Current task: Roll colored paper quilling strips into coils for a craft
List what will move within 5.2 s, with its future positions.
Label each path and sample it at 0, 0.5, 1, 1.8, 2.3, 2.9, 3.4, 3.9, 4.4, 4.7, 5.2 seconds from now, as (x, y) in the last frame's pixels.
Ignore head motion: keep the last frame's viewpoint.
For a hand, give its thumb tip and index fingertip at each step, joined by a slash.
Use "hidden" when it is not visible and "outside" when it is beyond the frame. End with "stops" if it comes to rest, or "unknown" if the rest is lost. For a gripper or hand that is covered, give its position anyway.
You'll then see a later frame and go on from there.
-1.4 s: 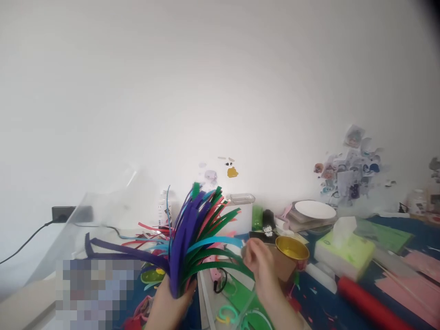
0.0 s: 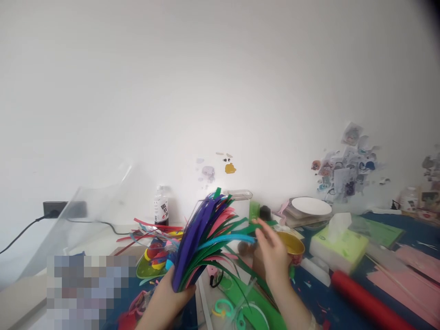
bundle of multicolored paper strips: (191, 255) (147, 243) (176, 248) (191, 254) (172, 245) (177, 250) (192, 256) stops
left hand: (189, 283)/(190, 272) (165, 254)/(157, 254) (181, 268)/(175, 266) (187, 279)/(187, 271) (177, 266)/(173, 261) (182, 273)/(180, 265) (186, 279)/(186, 272) (187, 281)/(189, 270) (186, 285)/(190, 269) stops
right hand: (258, 231)/(257, 221) (266, 227)/(265, 222) (237, 249)/(231, 247) (248, 238)/(244, 225) (281, 224)/(278, 217) (247, 245)/(240, 237) (243, 241)/(240, 225) (242, 247)/(243, 224) (241, 246)/(246, 221) (245, 243)/(262, 216) (241, 248)/(256, 217)

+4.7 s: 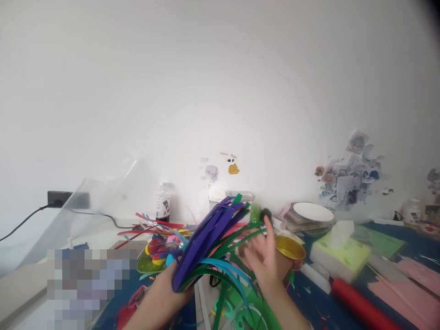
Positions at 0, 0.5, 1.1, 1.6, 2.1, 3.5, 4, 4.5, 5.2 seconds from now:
bundle of multicolored paper strips: (196, 255) (193, 253) (188, 248) (195, 253) (167, 244) (165, 241) (166, 242) (167, 243) (194, 257)
small bunch of green paper strips: (269, 295) (269, 295) (269, 295) hidden hidden (234, 295) (247, 305) (262, 294) hidden
left hand: (187, 283)/(193, 267) (187, 284)/(193, 268) (186, 272)/(184, 265) (190, 278)/(188, 265) (177, 258)/(171, 253) (182, 258)/(175, 255) unknown
right hand: (249, 244)/(267, 218) (245, 249)/(261, 219) (223, 272)/(214, 262) (242, 253)/(234, 254) (264, 238)/(254, 235) (223, 288)/(228, 271) (241, 275)/(239, 256) (251, 262)/(252, 264) (241, 253)/(236, 251)

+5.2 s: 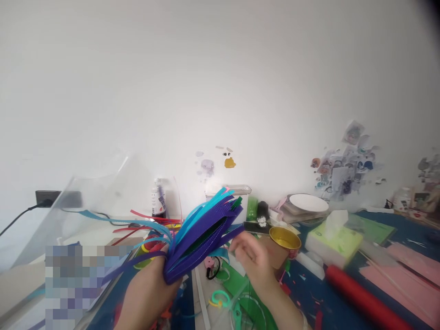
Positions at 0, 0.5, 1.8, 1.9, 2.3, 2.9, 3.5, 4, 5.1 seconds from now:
small bunch of purple paper strips: hidden hidden hidden hidden hidden (225, 249) (222, 259) (197, 278) (250, 252)
left hand: (176, 269)/(171, 258) (175, 270)/(171, 274) (173, 269)/(171, 267) (173, 269)/(171, 261) (173, 268)/(168, 250) (163, 277)/(168, 249) (165, 276)/(168, 249) (166, 279)/(172, 253) (176, 274)/(176, 249)
right hand: (236, 246)/(230, 244) (231, 243)/(228, 246) (241, 249)/(233, 248) (243, 251)/(236, 254) (237, 263)/(229, 270) (231, 243)/(230, 237) (231, 251)/(226, 252) (198, 316)/(183, 296) (247, 242)/(235, 256)

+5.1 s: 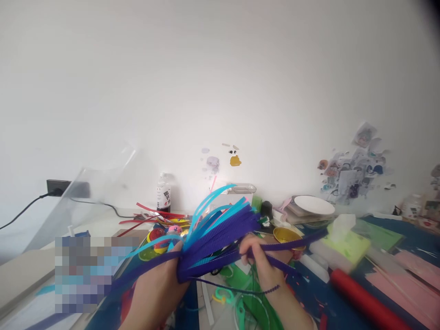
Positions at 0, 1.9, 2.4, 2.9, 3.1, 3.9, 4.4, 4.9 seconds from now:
bundle of multicolored paper strips: (203, 246) outside outside (67, 251) stops
small bunch of purple paper strips: (258, 250) (256, 245) (239, 265) (224, 286) (223, 277) (219, 277) (192, 273) (194, 274)
left hand: (181, 267)/(181, 243) outside unknown
right hand: (255, 240)/(241, 253) (274, 230)/(275, 227) (258, 230)/(258, 235) (222, 252)/(221, 267) (216, 255)/(216, 270) (229, 242)/(230, 249) (262, 227)/(264, 224) (210, 281)/(198, 277)

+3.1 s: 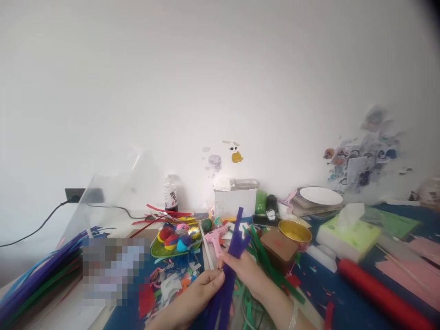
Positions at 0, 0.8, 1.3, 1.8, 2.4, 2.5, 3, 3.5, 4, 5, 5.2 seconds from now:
small bunch of green paper strips: (267, 264) (267, 264) (267, 264) (267, 264) (256, 258) (257, 258) (256, 254) (245, 256) (225, 254) (250, 250) (251, 255)
small bunch of purple paper strips: (228, 270) (224, 269) (198, 267) (200, 267) (196, 269) (197, 269) (197, 269) (200, 267) (209, 268) (255, 257) (254, 264)
left hand: (229, 271)/(231, 288) (229, 271)/(229, 281) (208, 248)/(210, 254) (206, 248)/(207, 258) (205, 245)/(202, 267) (204, 245)/(203, 265) (208, 250)/(213, 258) (212, 253)/(215, 262) (225, 265)/(224, 284) (231, 278)/(232, 290) (227, 269)/(224, 278)
right hand: (220, 250)/(221, 264) (233, 238)/(234, 244) (265, 221)/(267, 218) (216, 275)/(204, 270) (262, 257)/(261, 255) (263, 260)/(263, 256) (266, 265)/(262, 261) (238, 236)/(243, 246) (224, 244)/(227, 253) (252, 227)/(253, 240) (253, 233)/(256, 243)

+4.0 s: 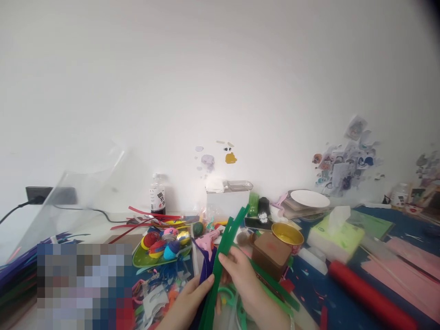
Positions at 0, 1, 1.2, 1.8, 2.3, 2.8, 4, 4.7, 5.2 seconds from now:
small bunch of green paper strips: (220, 261) (245, 255) (246, 261) (237, 269) (233, 264) (232, 276) (235, 281) stops
small bunch of purple paper strips: (205, 280) (251, 264) (249, 272) (247, 285) (246, 291) stops
single green paper strip: hidden hidden hidden hidden hidden hidden hidden (203, 245) (178, 263)
left hand: (219, 273)/(218, 295) (225, 288)/(226, 301) (221, 278)/(217, 288) (222, 295)/(221, 290) (212, 302)/(221, 301) (208, 297)/(222, 284) (209, 282)/(215, 262) (174, 244)/(177, 255) (127, 238)/(129, 241)
right hand: (218, 250)/(220, 260) (247, 231)/(248, 245) (247, 237)/(250, 248) (242, 255)/(242, 239) (237, 286)/(230, 284) (233, 258)/(230, 260) (233, 247)/(230, 248) (238, 242)/(236, 244) (231, 250)/(230, 259)

